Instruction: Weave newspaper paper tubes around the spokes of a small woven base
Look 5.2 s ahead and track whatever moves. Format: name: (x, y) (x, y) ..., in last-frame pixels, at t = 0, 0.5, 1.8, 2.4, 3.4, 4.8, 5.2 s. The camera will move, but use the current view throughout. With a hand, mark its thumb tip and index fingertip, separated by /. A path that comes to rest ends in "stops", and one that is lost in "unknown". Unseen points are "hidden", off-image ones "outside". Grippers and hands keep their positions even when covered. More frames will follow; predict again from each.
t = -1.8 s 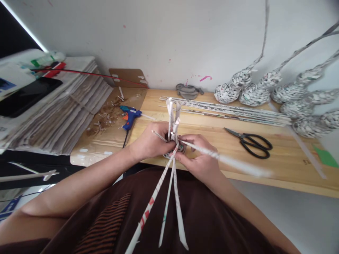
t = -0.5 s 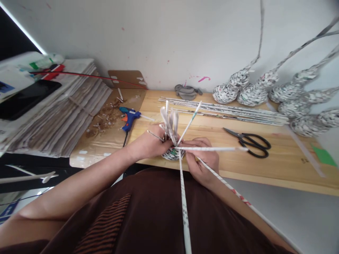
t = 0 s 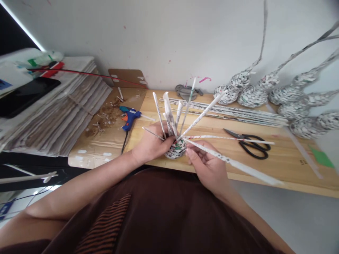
left hand: (172, 136)/(178, 139) (176, 139)/(180, 142) (177, 138)/(175, 142) (171, 150)/(172, 145) (177, 139)/(176, 141) (174, 139)/(177, 142) (175, 140)/(178, 144)
right hand: (190, 147)/(189, 146) (185, 145)/(181, 146) (182, 142)/(179, 140) (183, 142)/(179, 143) (181, 142)/(181, 138) (181, 140)/(180, 140) (180, 138)/(180, 140)

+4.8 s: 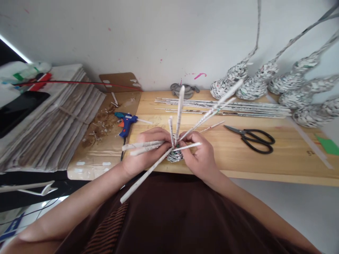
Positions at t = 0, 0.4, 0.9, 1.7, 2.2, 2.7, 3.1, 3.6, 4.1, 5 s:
left hand: (173, 143)/(175, 145) (173, 144)/(177, 148) (175, 142)/(175, 143) (167, 150)/(172, 137) (172, 143)/(172, 140) (173, 149)/(172, 145) (172, 145)/(171, 145) (175, 147)/(170, 148) (175, 146)/(173, 145) (173, 146)/(171, 146)
right hand: (180, 142)/(179, 143) (178, 140)/(179, 143) (179, 145)/(176, 143) (183, 147)/(177, 145) (181, 147)/(175, 145) (179, 145)/(175, 146) (183, 145)/(183, 145) (177, 140)/(177, 140) (177, 145)/(178, 147) (176, 153)/(173, 147)

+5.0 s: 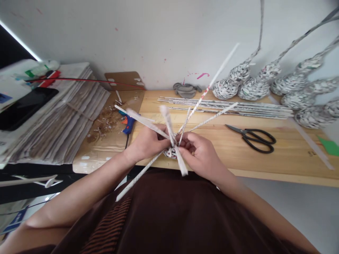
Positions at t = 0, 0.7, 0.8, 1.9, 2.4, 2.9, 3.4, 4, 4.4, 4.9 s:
left hand: (175, 142)/(173, 143) (176, 142)/(174, 142) (176, 142)/(175, 142) (174, 142)/(178, 149) (169, 139)/(174, 142) (173, 138)/(177, 141) (173, 141)/(178, 140) (173, 139)/(172, 139) stops
right hand: (178, 150)/(175, 143) (180, 138)/(186, 141) (182, 136)/(187, 140) (181, 136)/(185, 141) (181, 136)/(184, 141) (182, 133)/(187, 138) (180, 138)/(178, 138) (181, 136)/(182, 140) (181, 149)/(176, 145) (175, 138)/(178, 135)

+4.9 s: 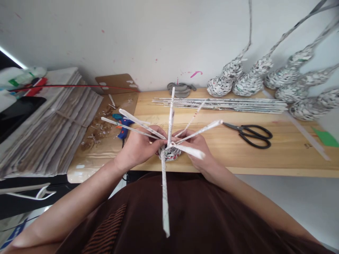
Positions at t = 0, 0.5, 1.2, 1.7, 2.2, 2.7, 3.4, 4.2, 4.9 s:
right hand: (170, 140)/(174, 137) (171, 143)/(177, 144) (168, 142)/(172, 138) (172, 142)/(171, 138) (173, 144)/(169, 143) (171, 144)/(167, 140) (170, 148)/(172, 145) (170, 149)/(170, 151) (173, 148)/(173, 142)

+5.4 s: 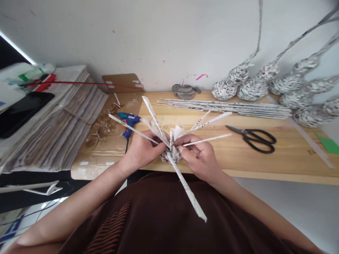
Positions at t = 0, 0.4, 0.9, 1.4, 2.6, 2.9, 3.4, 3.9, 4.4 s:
right hand: (178, 148)/(175, 146) (173, 149)/(169, 146) (175, 143)/(174, 144) (174, 148)/(174, 144) (172, 145)/(171, 143) (175, 152)/(176, 151) (180, 149)/(173, 145) (176, 145)/(175, 146) (166, 137)/(170, 132)

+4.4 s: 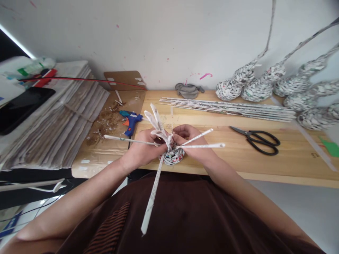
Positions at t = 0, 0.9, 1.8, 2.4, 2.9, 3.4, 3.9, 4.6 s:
left hand: (171, 145)/(170, 144) (169, 143)/(169, 142) (167, 151)/(166, 150) (164, 155)/(167, 154) (163, 168)/(169, 163) (170, 151)/(169, 149) (171, 146)/(170, 145) (168, 143)/(171, 145)
right hand: (169, 136)/(173, 132) (174, 139)/(177, 142) (177, 163)/(171, 160) (178, 167)/(172, 164) (183, 160)/(182, 160) (181, 156)/(178, 156) (174, 149)/(175, 149) (176, 142)/(179, 145)

